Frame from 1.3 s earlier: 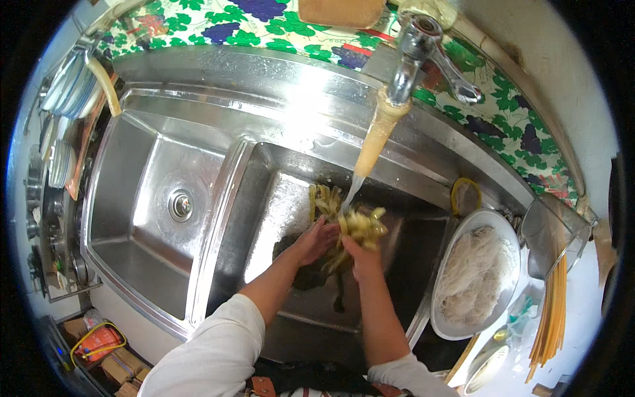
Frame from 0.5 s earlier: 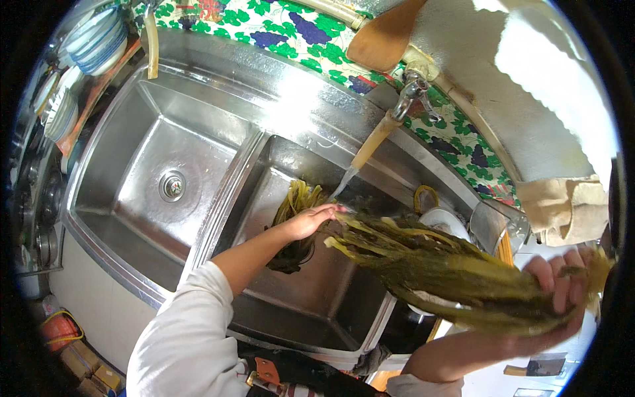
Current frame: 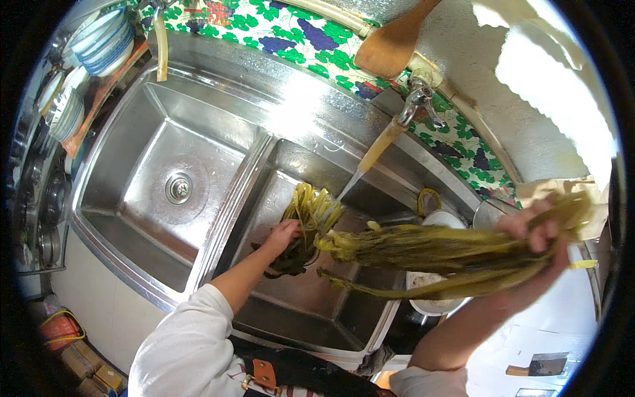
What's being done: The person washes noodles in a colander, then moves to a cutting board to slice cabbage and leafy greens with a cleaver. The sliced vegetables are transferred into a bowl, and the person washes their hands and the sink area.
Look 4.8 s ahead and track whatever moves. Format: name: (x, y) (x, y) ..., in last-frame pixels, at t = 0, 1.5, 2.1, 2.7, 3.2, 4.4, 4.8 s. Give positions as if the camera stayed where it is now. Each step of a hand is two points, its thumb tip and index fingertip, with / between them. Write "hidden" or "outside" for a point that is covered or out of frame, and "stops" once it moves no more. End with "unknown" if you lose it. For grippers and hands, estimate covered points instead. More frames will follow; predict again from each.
bunch of pickled greens: (456, 255) (362, 229) (377, 248) (373, 245) (348, 223) (331, 214) (326, 218)
left hand: (299, 228)/(302, 224) (351, 207)/(353, 198) (315, 240)/(319, 233) (339, 234)/(339, 240) (326, 191)/(329, 190) (358, 213)/(356, 196) (341, 203)/(346, 196)
right hand: (567, 248)/(555, 196) (373, 225)/(372, 204) (419, 234)/(414, 216) (413, 240)/(407, 220) (366, 201)/(364, 193) (355, 182)/(348, 177) (409, 140)/(430, 133)

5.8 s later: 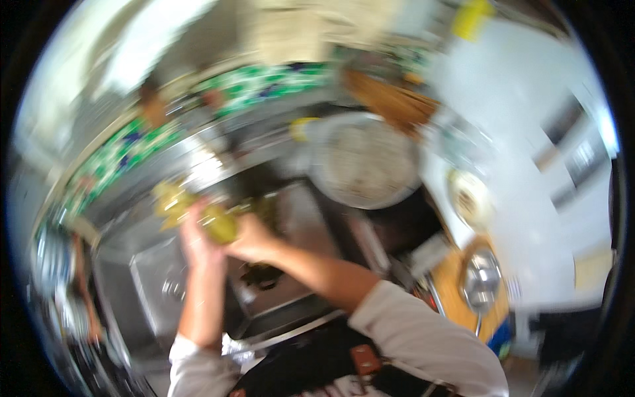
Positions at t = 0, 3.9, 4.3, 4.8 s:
bunch of pickled greens: (218, 223) hidden hidden (498, 280)
steel mixing bowl: (480, 280) (480, 280) (489, 263) (491, 256)
left hand: (197, 203)/(200, 198) (129, 176)/(121, 145) (200, 199)/(192, 162) (530, 278)/(527, 221)
right hand: (215, 250)/(215, 233) (404, 293)/(401, 291) (472, 280)/(470, 276) (465, 321)/(475, 312)

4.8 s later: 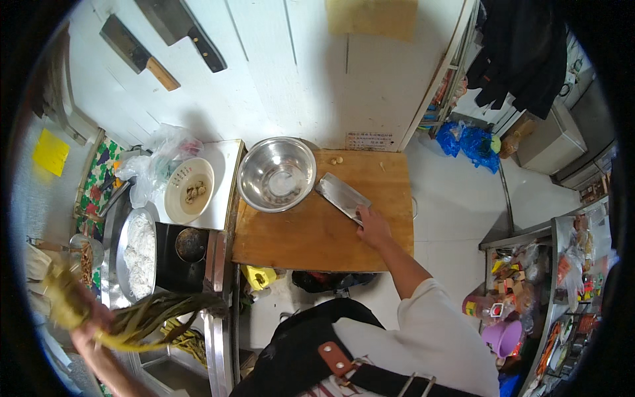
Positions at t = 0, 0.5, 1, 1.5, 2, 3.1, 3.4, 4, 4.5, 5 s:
bunch of pickled greens: (129, 318) (320, 221) (318, 226) (317, 229) (317, 229) (314, 234) (315, 233) (313, 233) stops
steel cleaver: (345, 198) (416, 222) (396, 211) (381, 185) (382, 182) (359, 177) (365, 186) (367, 186) (359, 184) (360, 186)
left hand: (95, 329)/(88, 281) (362, 228)/(349, 198) (358, 229)/(352, 196) (362, 231)/(356, 196) (362, 217)/(360, 191) (365, 219)/(368, 207) (365, 218)/(367, 205) (364, 219)/(366, 206) stops
right hand: (362, 229)/(363, 208) (417, 252)/(419, 248) (405, 245)/(408, 243) (391, 225)/(395, 224) (392, 220)/(395, 219) (387, 225)/(388, 218) (387, 225)/(387, 221) (388, 229)/(389, 225) (383, 225)/(384, 221) (385, 230)/(387, 225)

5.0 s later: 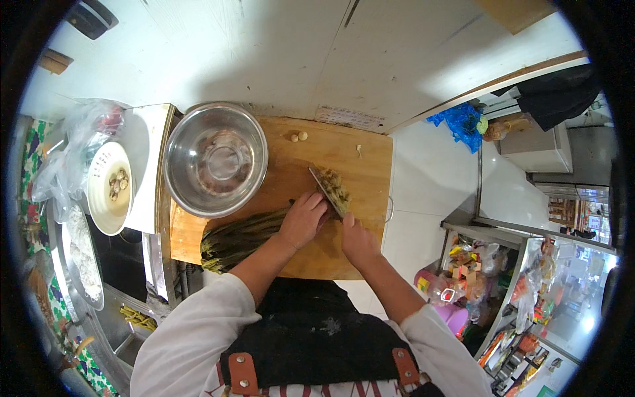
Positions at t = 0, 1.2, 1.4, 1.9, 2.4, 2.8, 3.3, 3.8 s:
steel cleaver: (328, 193) (324, 192) (317, 187) (317, 186) (326, 206) (317, 193) (312, 189) (324, 208)
right hand: (350, 235)/(354, 228) (345, 229)/(347, 222) (346, 230)/(348, 221) (342, 232)/(344, 222) (344, 236)/(346, 228) (340, 232)/(343, 226) (337, 233)/(340, 225) (343, 243)/(345, 235)

